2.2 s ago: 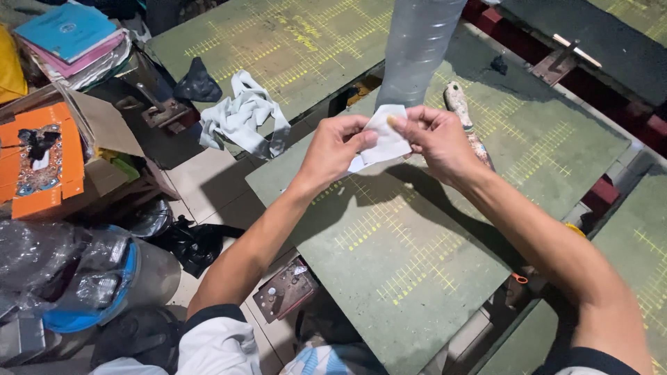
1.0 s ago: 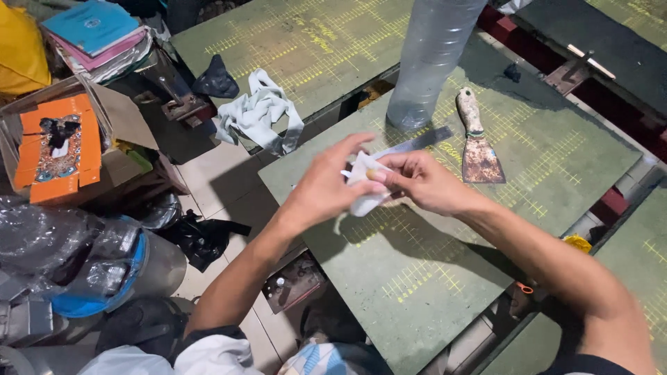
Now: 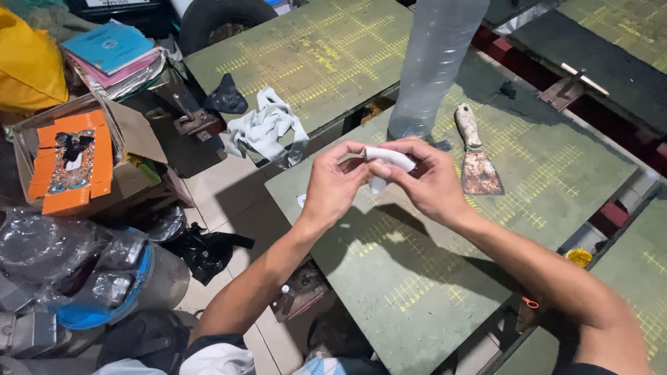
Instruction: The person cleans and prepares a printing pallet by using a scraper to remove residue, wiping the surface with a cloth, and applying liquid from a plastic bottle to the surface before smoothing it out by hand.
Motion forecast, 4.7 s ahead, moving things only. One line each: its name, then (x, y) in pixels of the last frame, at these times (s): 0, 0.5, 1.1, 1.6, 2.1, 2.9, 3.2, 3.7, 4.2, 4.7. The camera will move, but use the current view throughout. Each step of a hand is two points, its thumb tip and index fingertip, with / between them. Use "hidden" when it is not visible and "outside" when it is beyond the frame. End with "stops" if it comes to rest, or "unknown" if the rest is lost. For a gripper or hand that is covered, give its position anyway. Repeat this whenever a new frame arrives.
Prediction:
small white cloth: (386, 162) (377, 181) (402, 158) (400, 146) (389, 146) (413, 142) (473, 97) (539, 55) (562, 45) (521, 79)
clear plastic bottle: (435, 63) (435, 63) (435, 63) (435, 63) (435, 63) (435, 63) (435, 63) (473, 44) (471, 39) (437, 64)
left hand: (385, 164)/(379, 151) (311, 131)/(304, 112) (393, 145)/(392, 137) (375, 136)/(375, 137) (371, 181)/(346, 170) (401, 140)/(382, 123) (452, 102)/(390, 60) (468, 79)/(413, 24) (407, 84)/(434, 19) (383, 89)/(420, 45)
right hand: (379, 167)/(381, 144) (372, 183)/(379, 170) (410, 138)/(403, 129) (398, 152)/(413, 124) (399, 146)/(404, 128) (409, 132)/(413, 131) (471, 94)/(477, 86) (545, 48)/(548, 44) (570, 37)/(573, 36) (525, 81)/(523, 69)

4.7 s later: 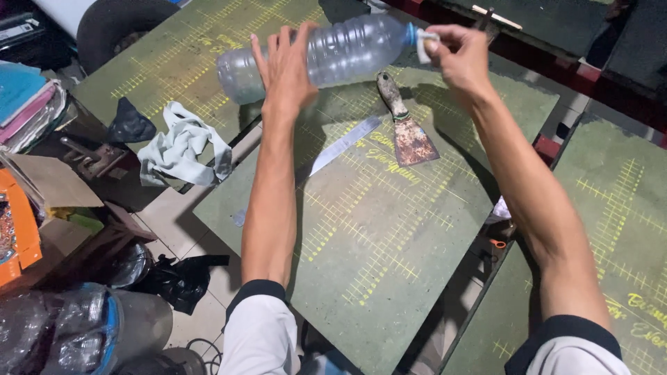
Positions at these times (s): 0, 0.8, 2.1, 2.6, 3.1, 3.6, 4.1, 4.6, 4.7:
small white cloth: (425, 45) (393, 101) (413, 84) (406, 90) (402, 93) (401, 95) stops
clear plastic bottle: (318, 57) (305, 52) (311, 87) (303, 87) (298, 82) (297, 81) (296, 78) (295, 73) (293, 70)
rusty scraper: (403, 122) (401, 133) (343, 190) stops
left hand: (292, 85)/(315, 30) (296, 84)/(301, 24) (285, 105)/(315, 65) (352, 120)/(355, 58) (345, 116)/(355, 60) (328, 104)/(355, 62) (332, 97)/(355, 62) (329, 97)/(355, 57) (327, 94)/(353, 56)
right hand: (430, 46)/(424, 33) (384, 108)/(392, 105) (404, 88)/(402, 80) (402, 91)/(409, 81) (399, 101)/(397, 96) (399, 99)/(393, 96) (395, 103)/(392, 99) stops

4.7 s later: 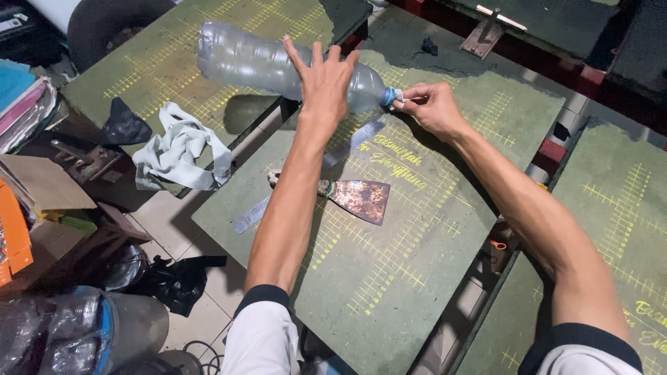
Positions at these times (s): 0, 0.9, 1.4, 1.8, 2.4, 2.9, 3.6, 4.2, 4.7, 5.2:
small white cloth: (399, 98) (394, 99) (393, 99) (391, 99) (391, 99) (404, 71) (418, 24) outside hidden hidden
clear plastic bottle: (292, 71) (283, 60) (279, 55) (276, 49) (276, 47) (285, 70) (234, 13) (212, 33) (210, 32) (211, 26)
left hand: (326, 95)/(354, 55) (327, 97)/(349, 55) (331, 95)/(346, 51) (332, 95)/(345, 56) (331, 90)/(346, 55) (342, 108)/(341, 33) (297, 4)/outside (247, 15)/(160, 12) (250, 27)/(166, 19) (255, 27)/(144, 34)
right hand: (394, 104)/(393, 99) (389, 107)/(389, 102) (390, 108)/(388, 102) (388, 108)/(387, 102) (388, 108)/(387, 101) (399, 80)/(400, 74) (418, 37)/(425, 29) (459, 7)/outside unknown

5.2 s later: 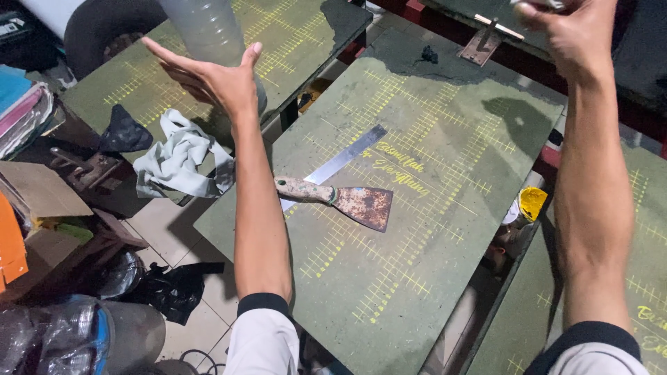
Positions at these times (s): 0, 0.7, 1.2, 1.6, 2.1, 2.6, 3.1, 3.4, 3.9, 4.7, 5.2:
small white cloth: hidden (483, 63) (419, 73) (400, 79) (400, 69) (398, 64) (421, 66) (405, 75) (423, 78) (440, 70) (403, 78)
clear plastic bottle: (214, 36) (195, 24) stops
left hand: (257, 37)/(146, 44) (441, 119)/(408, 67) (449, 148)/(400, 96) (446, 149)/(390, 97) (448, 151)/(391, 97) stops

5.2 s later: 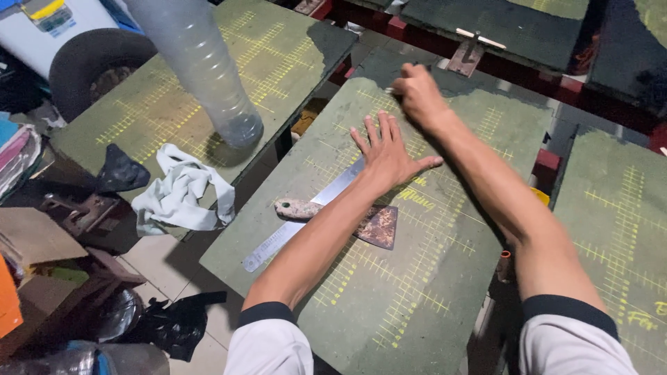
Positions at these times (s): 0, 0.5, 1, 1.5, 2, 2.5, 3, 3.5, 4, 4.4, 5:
small white cloth: (393, 91) (397, 94) (442, 97) (436, 85) (425, 92) (417, 92) (408, 87) (403, 74) (400, 88) (386, 87) (367, 79)
left hand: (444, 156)/(388, 112) (442, 155)/(387, 113) (442, 157)/(387, 115) (445, 157)/(388, 114) (445, 155)/(388, 112) (444, 156)/(390, 114) (446, 157)/(392, 115) (446, 157)/(396, 116) (449, 161)/(398, 119) (450, 159)/(400, 116) (436, 164)/(408, 132)
right hand: (405, 87)/(395, 89) (407, 89)/(403, 94) (439, 102)/(439, 98) (437, 75)/(437, 81) (423, 84)/(422, 89) (415, 91)/(418, 87) (406, 86)/(408, 85) (400, 76)/(402, 72) (401, 87)/(405, 89) (385, 83)/(387, 83) (372, 78)/(371, 85)

